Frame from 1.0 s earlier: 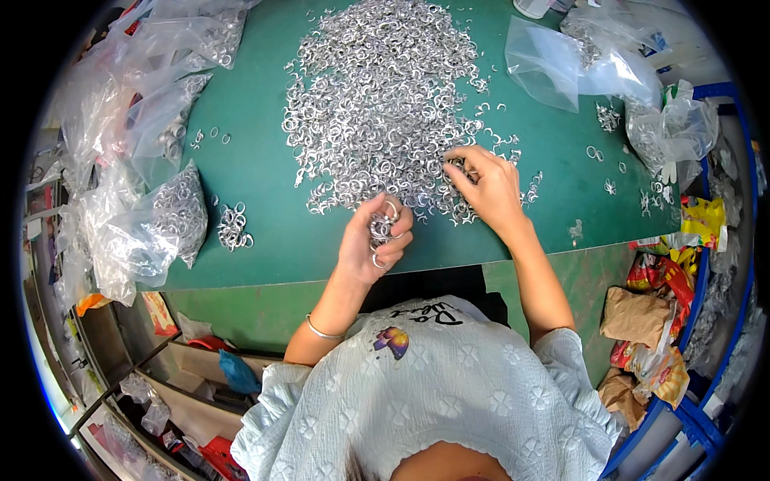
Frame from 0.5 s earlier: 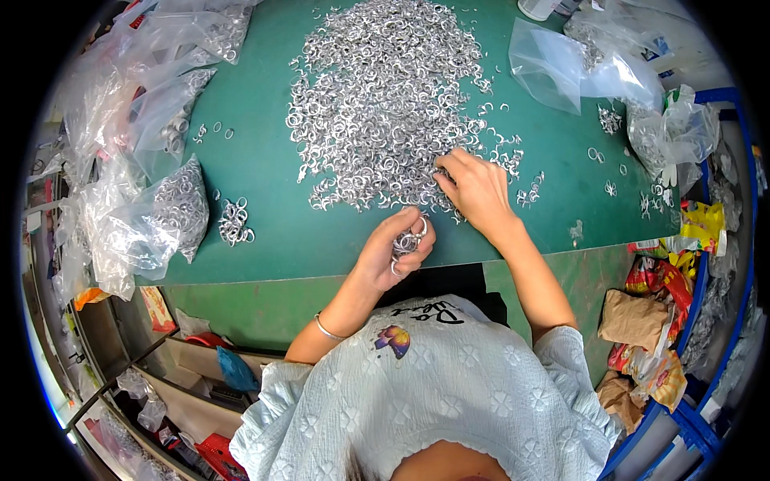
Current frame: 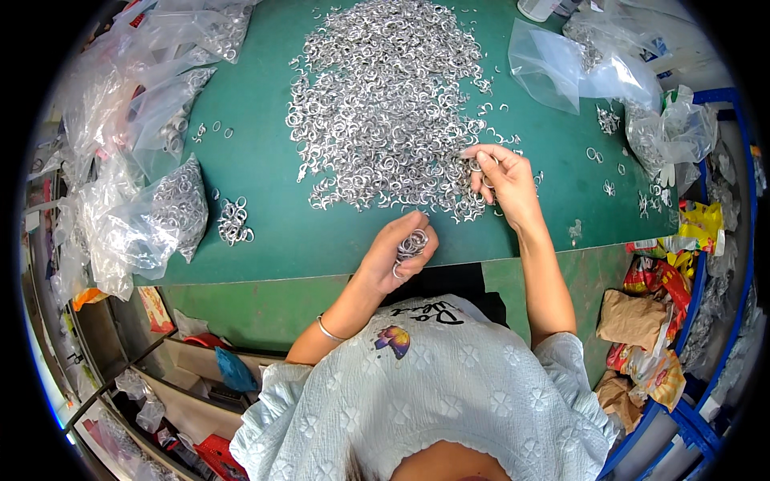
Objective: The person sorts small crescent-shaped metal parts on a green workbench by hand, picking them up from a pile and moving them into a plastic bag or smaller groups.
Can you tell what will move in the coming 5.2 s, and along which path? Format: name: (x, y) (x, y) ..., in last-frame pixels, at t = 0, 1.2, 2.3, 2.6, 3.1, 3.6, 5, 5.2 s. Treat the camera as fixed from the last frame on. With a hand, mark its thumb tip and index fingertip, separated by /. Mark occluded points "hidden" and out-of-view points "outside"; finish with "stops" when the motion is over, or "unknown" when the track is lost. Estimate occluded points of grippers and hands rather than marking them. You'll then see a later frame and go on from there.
handful of silver metal rings: (411, 245) (412, 248) (419, 251) (409, 256) (419, 245) (426, 234) (239, 206) (233, 220)
small silver metal ring: (473, 164) (489, 160) (502, 164) (456, 201) (463, 189) (434, 213) hidden hidden
left hand: (412, 212)/(423, 229) (413, 215)/(437, 231) (410, 213)/(421, 222) (408, 218)/(411, 232) (409, 211)/(434, 204) (411, 195)/(442, 190) (246, 197)/(233, 192) (271, 184)/(262, 171)
right hand: (478, 153)/(464, 151) (494, 150)/(484, 157) (522, 147)/(508, 142) (450, 204)/(451, 194) (470, 187)/(464, 189) (437, 226)/(439, 213) (360, 219)/(344, 192) (387, 201)/(378, 183)

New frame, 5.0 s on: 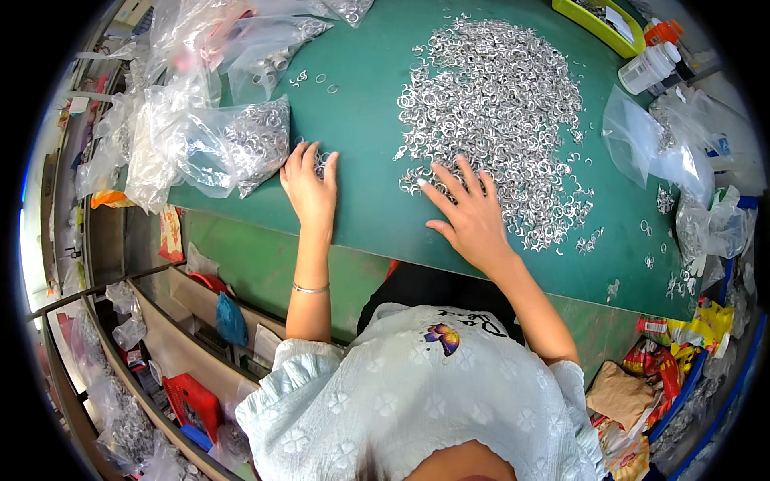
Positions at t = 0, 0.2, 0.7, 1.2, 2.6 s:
left hand: (329, 157)/(317, 146) (364, 153)/(360, 137) (416, 146)/(415, 138) (469, 178)/(474, 162) (461, 143)/(465, 153)
right hand: (438, 216)/(435, 186) (466, 209)/(465, 189) (527, 186)/(530, 175) (542, 182)/(539, 172) (527, 174)/(531, 170)

